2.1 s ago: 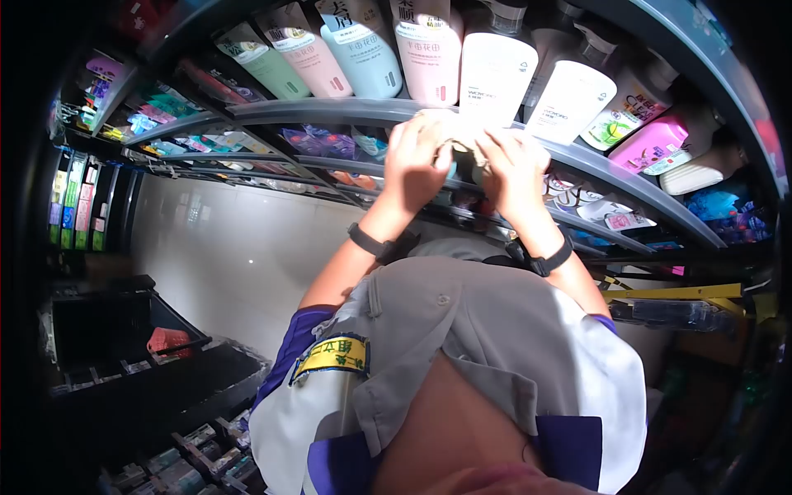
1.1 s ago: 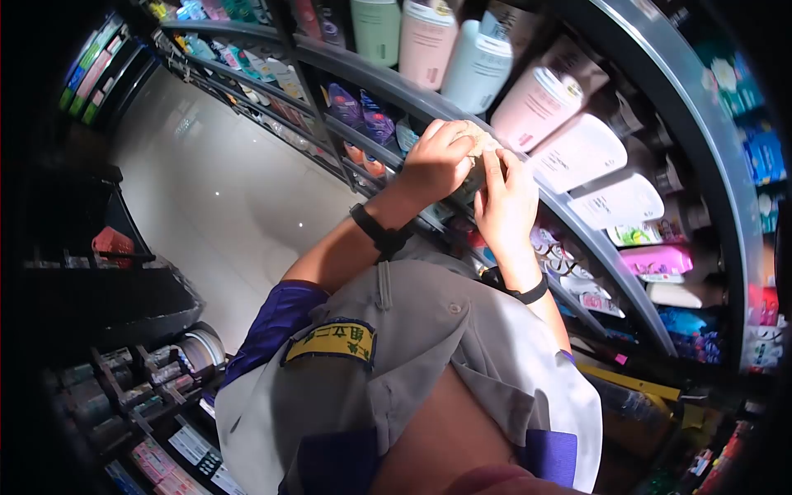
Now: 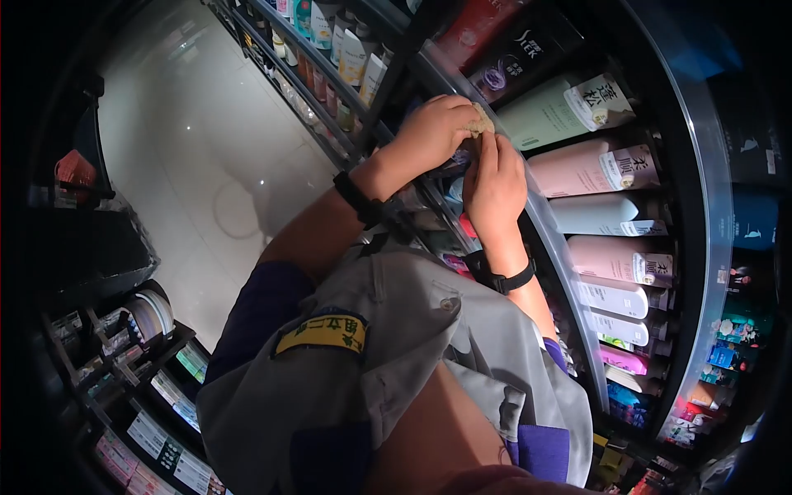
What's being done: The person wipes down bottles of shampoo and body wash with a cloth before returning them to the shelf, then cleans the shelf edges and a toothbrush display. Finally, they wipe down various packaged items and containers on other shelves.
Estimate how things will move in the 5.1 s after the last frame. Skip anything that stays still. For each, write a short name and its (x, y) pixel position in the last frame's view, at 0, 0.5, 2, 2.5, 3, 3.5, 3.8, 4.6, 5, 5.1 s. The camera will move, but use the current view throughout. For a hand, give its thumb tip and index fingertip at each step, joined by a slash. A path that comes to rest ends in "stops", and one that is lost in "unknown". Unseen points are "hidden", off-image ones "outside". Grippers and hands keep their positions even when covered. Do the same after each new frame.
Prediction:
beige cleaning cloth: (481, 121) (425, 72) outside outside outside outside outside outside outside outside
left hand: (467, 129)/(478, 115) (418, 82)/(419, 65) outside outside outside outside outside outside outside outside
right hand: (482, 161)/(488, 127) (439, 101)/(436, 70) outside unknown

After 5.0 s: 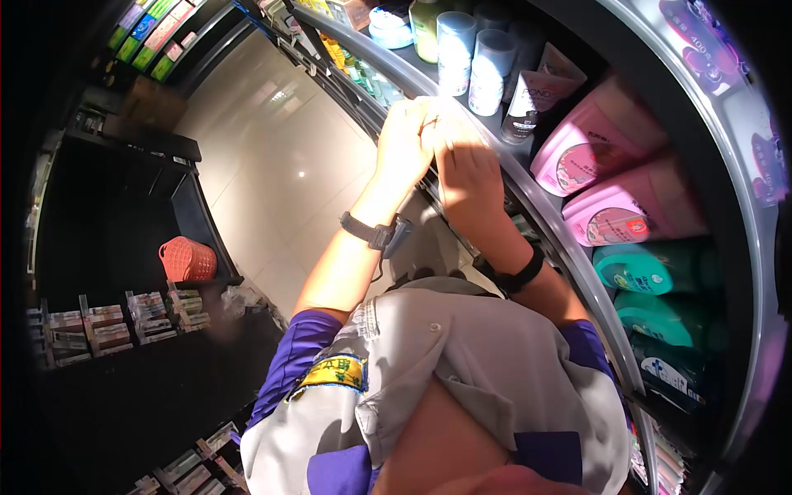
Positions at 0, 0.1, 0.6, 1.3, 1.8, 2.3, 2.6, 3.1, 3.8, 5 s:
beige cleaning cloth: (436, 114) (447, 123) (445, 115) (365, 79) (401, 134) (428, 115) (442, 123) (492, 161) (491, 155) (431, 147)
light blue bottle with clear cap: (454, 54) (454, 54) (454, 54) (454, 54) (454, 54) (461, 50) (416, 62) (454, 154) (437, 126) (411, 60)
left hand: (439, 125)/(441, 106) (450, 137)/(453, 118) (444, 126)/(442, 106) (361, 84)/(371, 76) (438, 73)/(438, 29) (466, 76)/(453, 42) (414, 79)/(407, 34) (443, 166)/(472, 129) (417, 142)/(472, 110) (389, 99)/(423, 60)
right hand: (450, 173)/(445, 145) (458, 179)/(451, 150) (453, 152)/(452, 123) (358, 96)/(371, 62) (413, 148)/(422, 107) (437, 126)/(469, 87) (445, 121)/(484, 92) (465, 160)/(501, 139) (466, 139)/(499, 120) (393, 127)/(438, 106)

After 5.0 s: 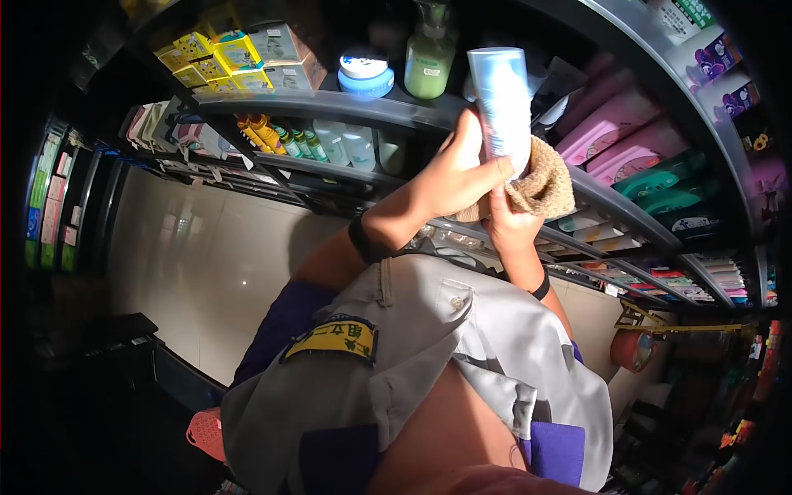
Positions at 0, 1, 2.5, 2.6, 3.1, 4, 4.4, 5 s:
beige cleaning cloth: (541, 181) (503, 176) (481, 146) (478, 144) (478, 145) (419, 156) (344, 121) (352, 114)
light blue bottle with clear cap: (502, 109) (472, 109) (488, 83) (485, 81) (481, 79) (481, 87) stops
left hand: (509, 153)/(502, 105) (481, 124)/(483, 97) (492, 103)/(483, 64) (489, 99)/(475, 65) (477, 106)/(462, 60) (384, 156)/(390, 140) (306, 119)/(312, 105) (338, 130)/(338, 107)
right hand: (486, 176)/(522, 143) (476, 179)/(488, 153) (482, 152)/(505, 101) (481, 151)/(501, 102) (480, 151)/(494, 109) (412, 156)/(417, 138) (382, 122)/(384, 111) (376, 131)/(372, 105)

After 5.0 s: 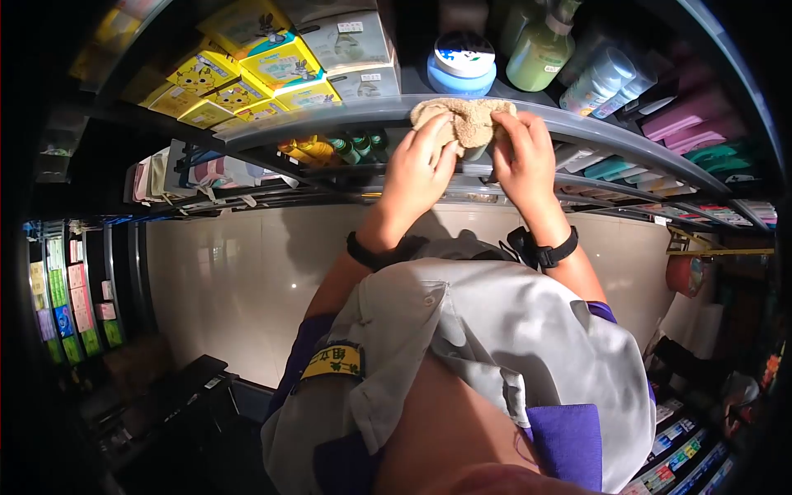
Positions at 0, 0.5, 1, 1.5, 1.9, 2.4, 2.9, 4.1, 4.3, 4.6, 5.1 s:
beige cleaning cloth: (465, 121) (328, 126) (334, 125) (209, 162) (157, 145) (120, 126) (112, 180) (97, 237) (83, 222) (61, 213) (65, 213)
left hand: (453, 142)/(447, 114) (345, 136)/(309, 119) (346, 140)/(329, 127) (223, 174)/(207, 161) (170, 164)/(152, 146) (133, 149)/(116, 129) (115, 195)/(102, 184) (91, 252)/(90, 250) (77, 236)/(78, 235) (65, 221)/(61, 221) (71, 218)/(66, 219)
right hand: (495, 137)/(493, 111) (374, 147)/(345, 117) (370, 141)/(343, 119) (230, 164)/(205, 155) (178, 156)/(150, 149) (134, 143)/(105, 133) (122, 181)/(109, 177) (100, 217)/(97, 217) (86, 204)/(83, 204) (63, 213)/(60, 206) (67, 215)/(62, 213)

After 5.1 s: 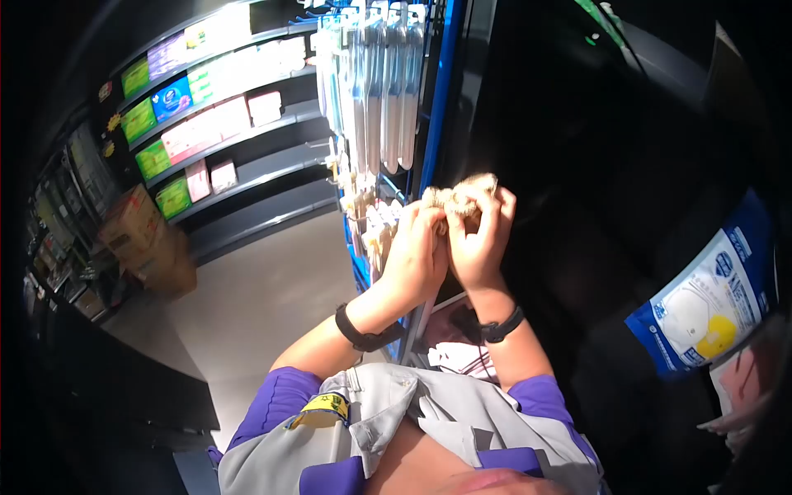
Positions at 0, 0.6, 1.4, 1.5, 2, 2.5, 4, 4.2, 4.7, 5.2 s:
beige cleaning cloth: (463, 198) (476, 63) outside outside (463, 61) (450, 240) (422, 306) (416, 324) (336, 283) (279, 231)
left hand: (440, 231)/(444, 208) (451, 142)/(458, 97) (464, 82)/(447, 1) (465, 65)/outside (437, 170)/(441, 125) (414, 272)/(417, 267) (396, 327)/(405, 314) (393, 340)/(400, 333) (323, 274)/(331, 256) (276, 243)/(285, 234)
right hand: (450, 205)/(468, 185) (465, 69)/(488, 36) outside outside (470, 73)/(474, 24) (447, 242)/(478, 227) (422, 299)/(446, 304) (411, 319)/(431, 325) (339, 291)/(350, 280) (276, 239)/(281, 226)

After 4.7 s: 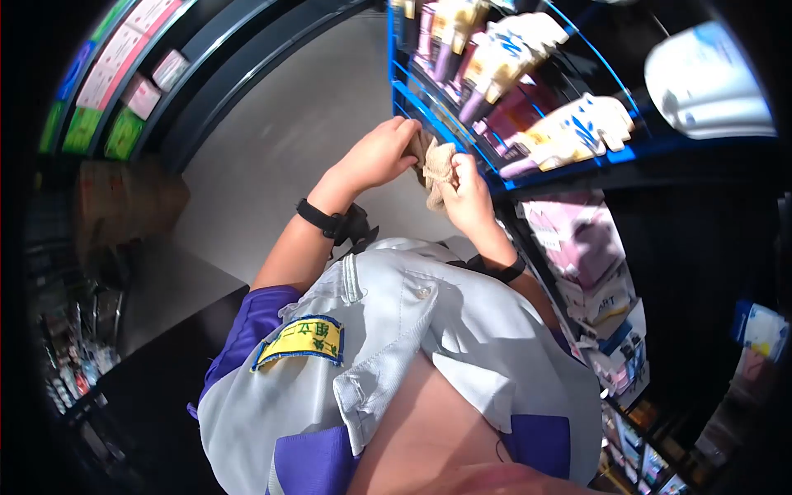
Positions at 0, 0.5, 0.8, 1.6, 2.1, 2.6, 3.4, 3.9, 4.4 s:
beige cleaning cloth: (436, 168) (310, 109) (301, 87) outside outside outside outside outside outside
left hand: (413, 158)/(420, 128) (312, 130)/(319, 109) (299, 90)/(307, 75) outside outside outside outside outside outside
right hand: (441, 177)/(453, 157) (310, 124)/(312, 102) (296, 93)/(293, 69) outside (362, 9)/(367, 4) (351, 4)/outside outside outside outside

